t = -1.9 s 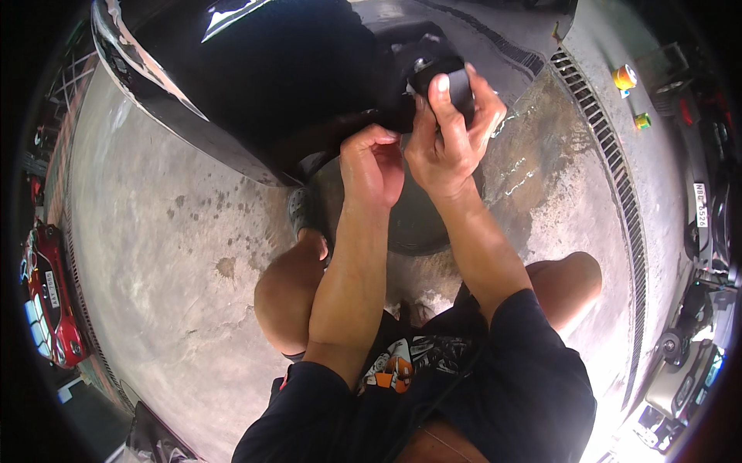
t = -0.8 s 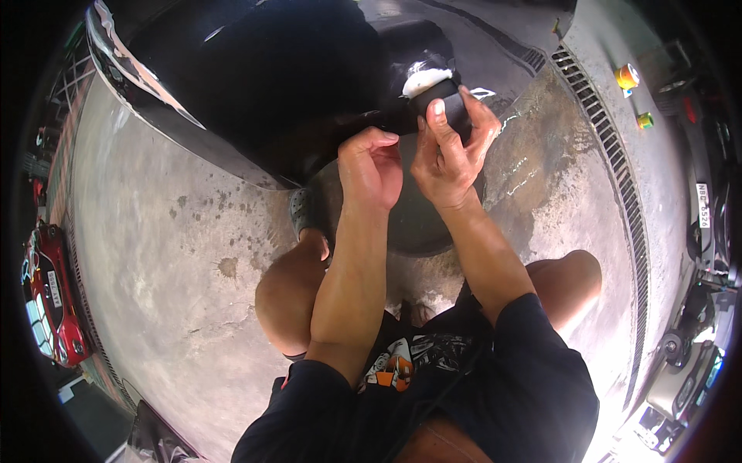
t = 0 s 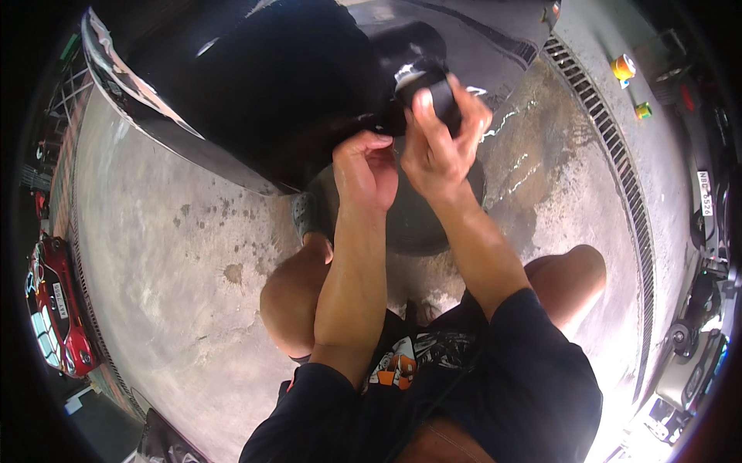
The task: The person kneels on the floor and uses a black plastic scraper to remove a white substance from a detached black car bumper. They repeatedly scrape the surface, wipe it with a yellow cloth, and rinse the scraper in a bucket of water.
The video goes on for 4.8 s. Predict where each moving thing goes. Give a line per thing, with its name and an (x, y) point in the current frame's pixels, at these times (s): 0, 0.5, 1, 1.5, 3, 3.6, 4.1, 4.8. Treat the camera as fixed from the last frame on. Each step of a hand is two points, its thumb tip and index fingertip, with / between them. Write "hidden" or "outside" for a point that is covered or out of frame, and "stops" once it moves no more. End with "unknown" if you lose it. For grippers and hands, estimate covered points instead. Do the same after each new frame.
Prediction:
black sanding block (scraper): (431, 98) (428, 87) (433, 102) (423, 105) (487, 162) stops
left hand: (374, 138)/(379, 115) (374, 136)/(379, 116) (374, 133)/(377, 114) (365, 130)/(365, 122) (358, 148)/(388, 79) (361, 148)/(387, 82) (370, 148)/(396, 82) (375, 151)/(393, 87)
right hand: (413, 114)/(412, 95) (412, 112)/(411, 91) (413, 111)/(412, 94) (407, 125)/(407, 98) (498, 150)/(505, 130) stops

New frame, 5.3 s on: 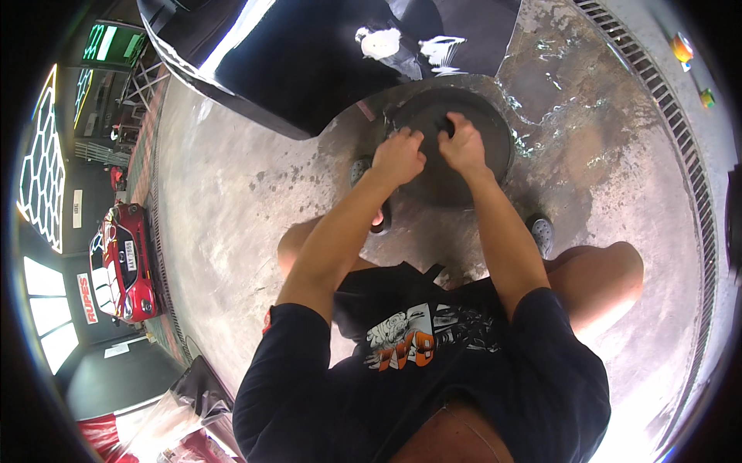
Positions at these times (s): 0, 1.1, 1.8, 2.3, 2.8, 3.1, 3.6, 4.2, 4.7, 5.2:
black sanding block (scraper): (446, 126) (451, 163) (450, 155) (453, 150) (452, 144) (443, 149) (432, 162) (425, 172) (431, 175) (431, 178)
left hand: (419, 155)/(417, 141) (397, 116)/(398, 64) (385, 86)/(370, 31) (389, 103)/(371, 49) (392, 98)/(371, 45) (430, 146)/(425, 104) (406, 147)/(434, 152) (403, 159)/(427, 163) (405, 160)/(432, 166) (404, 163)/(430, 171)
right hand: (439, 134)/(448, 115) (449, 168)/(456, 155) (450, 162)/(457, 149) (451, 156)/(460, 142) (452, 153)/(460, 138) (439, 156)/(441, 136) (437, 175)/(427, 145) (432, 188)/(419, 170) (436, 189)/(424, 170) (431, 194)/(422, 174)

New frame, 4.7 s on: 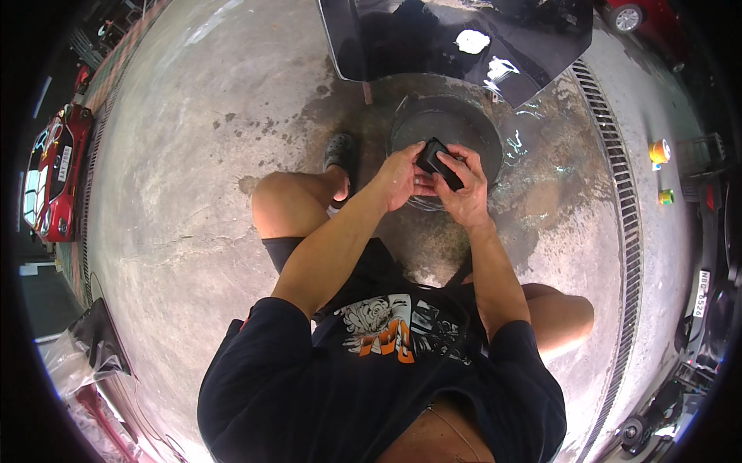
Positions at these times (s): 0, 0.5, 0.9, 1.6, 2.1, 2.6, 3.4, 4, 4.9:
black sanding block (scraper): (438, 162) (438, 165) (436, 168) (422, 147) (398, 116) (410, 117) (421, 112) (420, 113) (427, 145)
left hand: (419, 142)/(437, 157) (417, 144)/(434, 161) (421, 150)/(437, 165) (411, 126)/(407, 136) (379, 106)/(368, 119) (387, 106)/(376, 125) (383, 91)/(387, 103) (407, 103)/(404, 97) (426, 122)/(425, 137)
right hand: (439, 176)/(440, 154) (435, 178)/(438, 157) (437, 181)/(436, 160) (417, 160)/(416, 141) (387, 131)/(379, 114) (398, 132)/(387, 114) (420, 122)/(411, 99) (413, 122)/(411, 103) (432, 147)/(434, 138)

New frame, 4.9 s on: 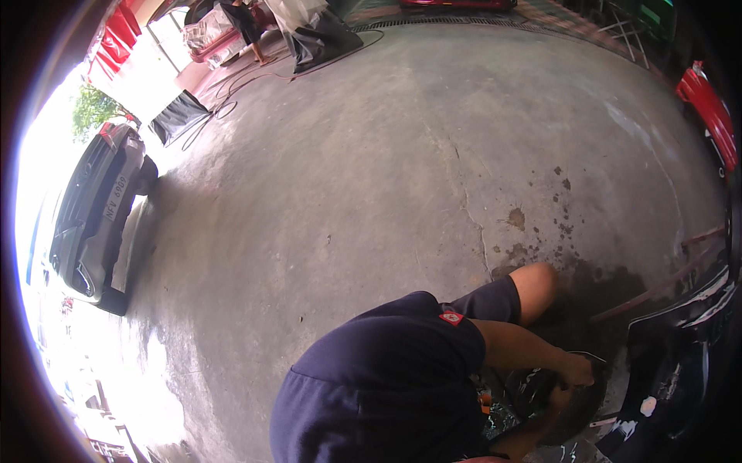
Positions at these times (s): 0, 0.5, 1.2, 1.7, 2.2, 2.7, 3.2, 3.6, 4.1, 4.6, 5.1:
black sanding block (scraper): (565, 383) (561, 393) (642, 420) (640, 418) (651, 411) (639, 420) (641, 422) (643, 417) (642, 417) (635, 418) (632, 422)
left hand: (590, 384)/(577, 384) (592, 369)/(587, 378) (627, 394)/(629, 388) (646, 371)/(637, 390) (644, 371)/(635, 391) (643, 377)/(633, 392) (644, 382)/(632, 394) (645, 371)/(635, 391) stops
right hand: (558, 385)/(564, 383) (548, 399)/(564, 390) (634, 430)/(644, 413) (633, 423)/(644, 406) (638, 417)/(649, 402) (629, 423)/(641, 409) (635, 422)/(645, 409) (634, 421)/(644, 407) (634, 418)/(645, 405) (625, 422)/(638, 406) (626, 419)/(639, 407)

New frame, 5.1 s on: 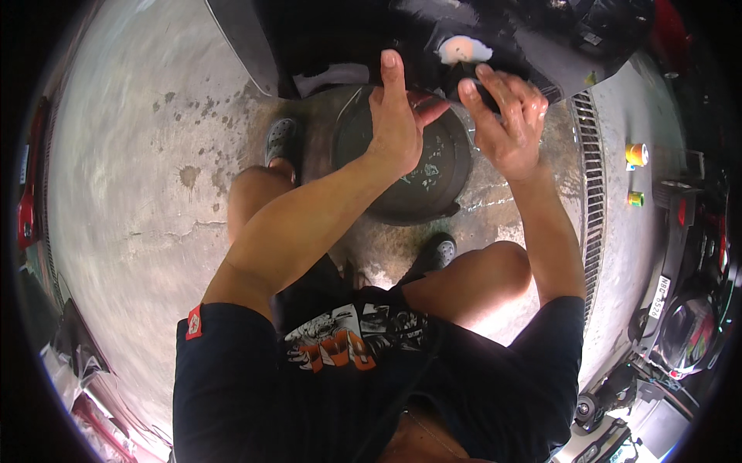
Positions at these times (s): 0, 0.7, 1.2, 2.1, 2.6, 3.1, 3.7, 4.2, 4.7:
black sanding block (scraper): (482, 89) (479, 83) (475, 70) (468, 57) (491, 82) (462, 55) (479, 65) (495, 88) (455, 41)
left hand: (378, 52)/(424, 59) (379, 51)/(428, 58) (376, 53)/(423, 59) (377, 54)/(426, 60) (380, 54)/(425, 63) (362, 53)/(408, 55) (358, 47)/(382, 41) (337, 48)/(379, 45) (341, 44)/(385, 41)
right hand: (470, 93)/(453, 73) (472, 92)/(453, 66) (472, 89)/(453, 65) (471, 86)/(453, 59) (477, 74)/(467, 50) (461, 83)/(453, 56) (462, 80)/(463, 60) (458, 79)/(466, 62) (443, 71)/(443, 49)

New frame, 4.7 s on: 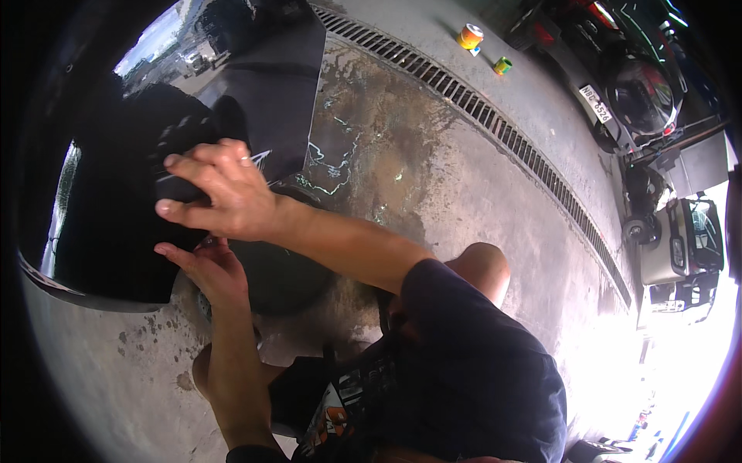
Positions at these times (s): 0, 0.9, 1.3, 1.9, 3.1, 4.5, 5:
black sanding block (scraper): (185, 191) (222, 195) (238, 193) (223, 196) (226, 183) (220, 176) (228, 190)
left hand: (154, 250)/(180, 207) (153, 251)/(179, 204) (154, 263)/(188, 206) (155, 265)/(186, 205) (163, 256)/(185, 221) (163, 251)/(183, 211) (163, 257)/(179, 214)
right hand: (204, 210)/(180, 212) (217, 222)/(199, 217) (235, 220)/(215, 214) (221, 223)/(218, 202) (228, 196)/(203, 202) (223, 186)/(197, 194) (221, 192)/(197, 200)

